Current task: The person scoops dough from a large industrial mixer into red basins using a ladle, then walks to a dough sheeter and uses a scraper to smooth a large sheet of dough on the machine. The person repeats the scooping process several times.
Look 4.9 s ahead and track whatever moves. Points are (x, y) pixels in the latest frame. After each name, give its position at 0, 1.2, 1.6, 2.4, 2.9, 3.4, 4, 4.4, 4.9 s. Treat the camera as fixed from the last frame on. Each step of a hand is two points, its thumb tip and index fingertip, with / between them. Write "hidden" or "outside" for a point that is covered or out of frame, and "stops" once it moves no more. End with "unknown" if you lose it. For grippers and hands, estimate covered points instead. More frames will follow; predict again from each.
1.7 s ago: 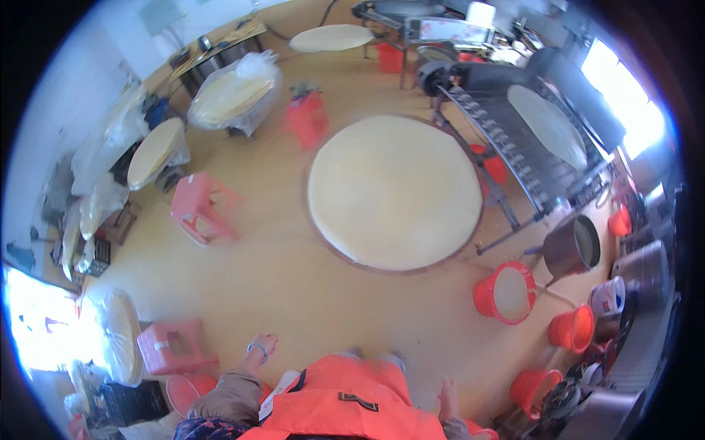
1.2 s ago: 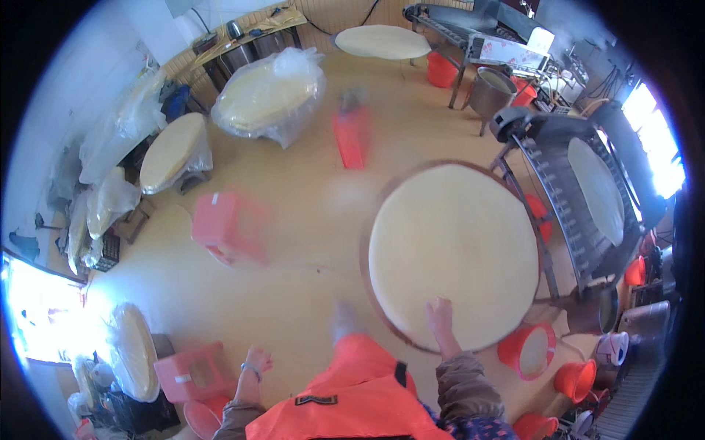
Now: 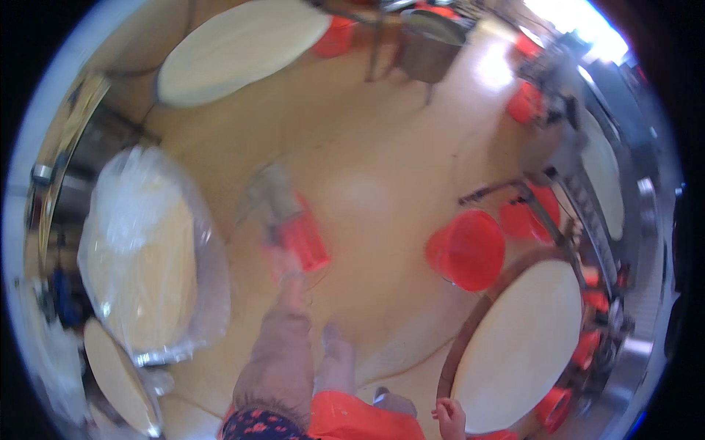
black air blow gun with thin hose: (284, 233) (649, 270) (676, 234) (630, 137) (639, 192) (637, 137) (625, 127) (643, 162) (622, 135)
left hand: (288, 247)/(280, 243) (473, 222)/(465, 215) (543, 90)/(539, 87) (513, 57)/(508, 50) (513, 61)/(512, 55) (497, 47)/(494, 43) (483, 44)/(481, 40) (494, 46)/(491, 41) (470, 39)/(469, 35)
right hand: (440, 407)/(440, 403) (665, 272)/(657, 250) unknown

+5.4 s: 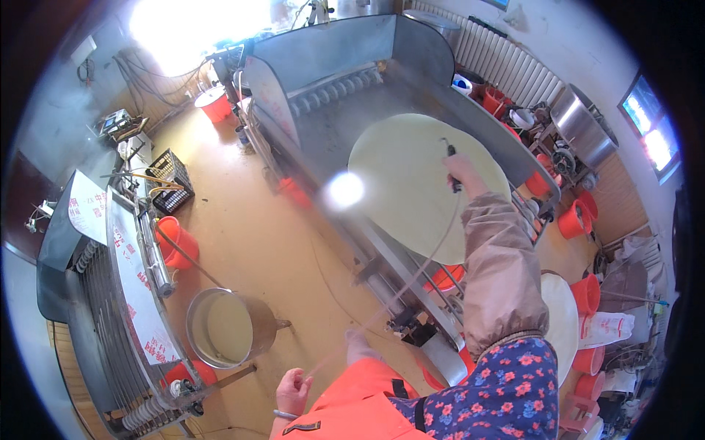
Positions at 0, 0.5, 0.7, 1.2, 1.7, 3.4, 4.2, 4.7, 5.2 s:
black air blow gun with thin hose: (453, 161) (496, 251) (457, 215) (536, 328) outside outside outside outside outside
left hand: (311, 381)/(302, 375) (301, 374)/(294, 366) (283, 377)/(276, 369) (276, 394)/(274, 389) (314, 409)/(314, 393) outside outside outside outside
right hand: (444, 161)/(447, 172) (490, 248)/(496, 262) (453, 209)/(455, 224) (524, 315)/(512, 324) outside outside outside outside outside

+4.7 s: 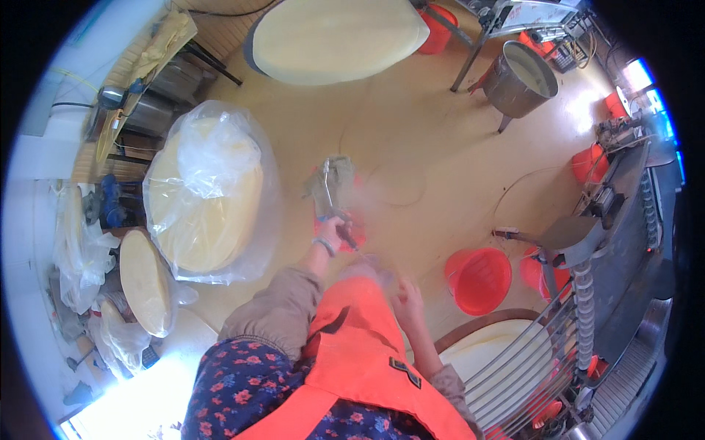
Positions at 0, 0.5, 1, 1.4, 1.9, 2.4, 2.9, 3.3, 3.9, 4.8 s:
black air blow gun with thin hose: (340, 225) (330, 205) (319, 195) (319, 195) (319, 195) (319, 195) (319, 195) (319, 195) hidden hidden
large round dough sheet: (496, 368) (496, 368) (496, 368) (479, 375) (481, 364) (481, 359) (481, 358) (478, 362) (487, 357) (487, 357)
left hand: (343, 221)/(346, 215) (319, 209)/(317, 208) (370, 257)/(371, 253) (438, 356)/(435, 355) (433, 354)/(434, 350) (472, 323)/(469, 314) (467, 322)/(466, 313) (440, 327)/(436, 322) (433, 323)/(433, 316) (482, 427)/(483, 422)
right hand: (393, 296)/(401, 281) (382, 356)/(385, 352) (371, 390)/(374, 387) (349, 422)/(350, 417) (328, 426)/(326, 420) (354, 436)/(353, 431) outside/(368, 439) (370, 438)/(368, 434) outside outside

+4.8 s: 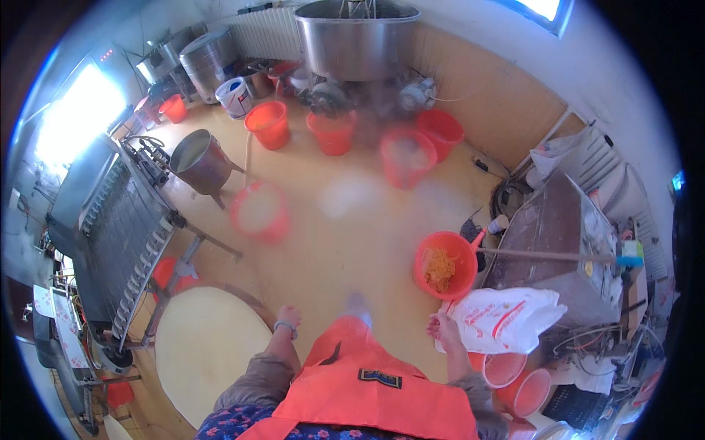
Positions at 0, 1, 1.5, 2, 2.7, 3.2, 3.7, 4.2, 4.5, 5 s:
long-handled metal ladle: hidden (407, 158) (409, 153) (413, 133) (409, 150) (407, 157) (401, 161) (401, 162) (406, 158) (419, 137)
lump of yellow dough: hidden hidden hidden hidden hidden hidden hidden (405, 151) (408, 145) (424, 120)
left hand: (298, 310)/(296, 308) (362, 164)/(362, 165) (411, 161)/(409, 165) (415, 143)/(414, 142) (415, 164)/(417, 166) (415, 172)/(415, 175) (405, 170)/(404, 173) (405, 171)/(405, 177) (410, 167)/(407, 168) (423, 147)/(418, 148)
right hand: (441, 310)/(432, 317) (409, 184)/(415, 193) (407, 166)/(407, 170) (414, 116)/(415, 120) (425, 126)/(425, 129) (423, 159)/(423, 162) (404, 176)/(405, 178) (401, 174)/(402, 177) (397, 175)/(400, 178) (405, 146)/(409, 151)

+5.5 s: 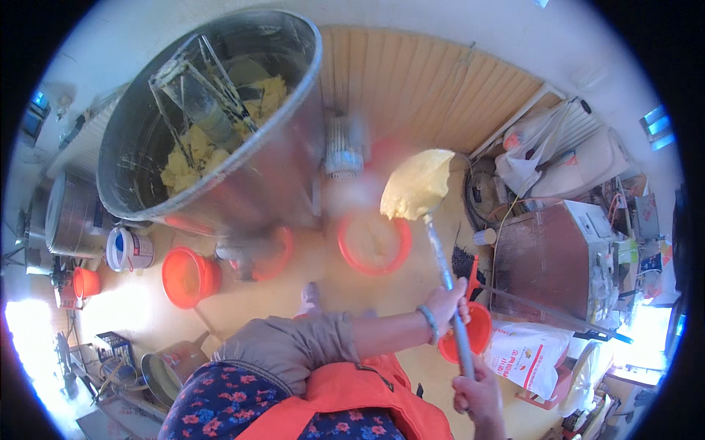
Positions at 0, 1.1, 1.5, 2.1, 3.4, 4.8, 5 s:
long-handled metal ladle: (438, 253) (293, 51) (341, 57) (395, 243) (391, 253) (376, 272) (376, 274)
lump of yellow dough: (416, 185) (231, 105) hidden hidden hidden hidden hidden
left hand: (463, 278)/(460, 296) (321, 68)/(336, 88) (375, 78)/(383, 102) (410, 256)/(409, 262) (396, 250)/(399, 253) (393, 282)/(389, 287) (391, 286)/(387, 290)
right hand: (456, 383)/(459, 355) (363, 188)/(357, 138) (395, 219)/(408, 173) (419, 292)/(422, 276) (425, 258)/(423, 256) (404, 315)/(406, 312) (399, 322)/(402, 319)

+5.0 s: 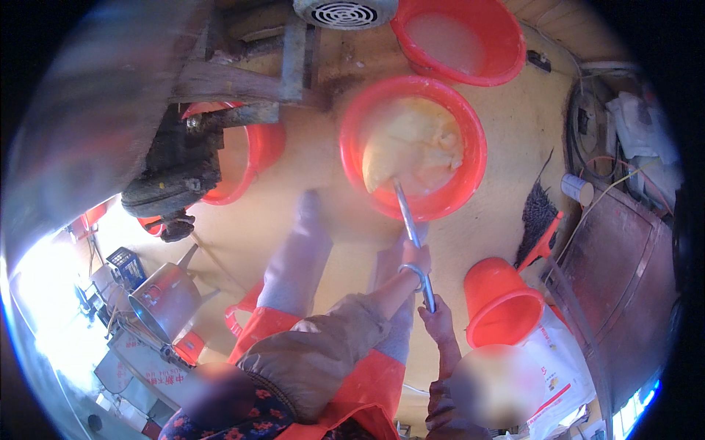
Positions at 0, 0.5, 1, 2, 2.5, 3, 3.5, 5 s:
long-handled metal ladle: (405, 212) (406, 215) (396, 244) hidden hidden hidden (433, 287) (410, 174)
lump of yellow dough: (399, 148) (412, 147) (429, 140) hidden hidden hidden hidden hidden
left hand: (426, 243)/(417, 247) (416, 253)/(406, 252) (393, 288)/(385, 280) unknown
right hand: (420, 310)/(426, 305) (389, 316)/(394, 315) (347, 359)/(351, 360) unknown

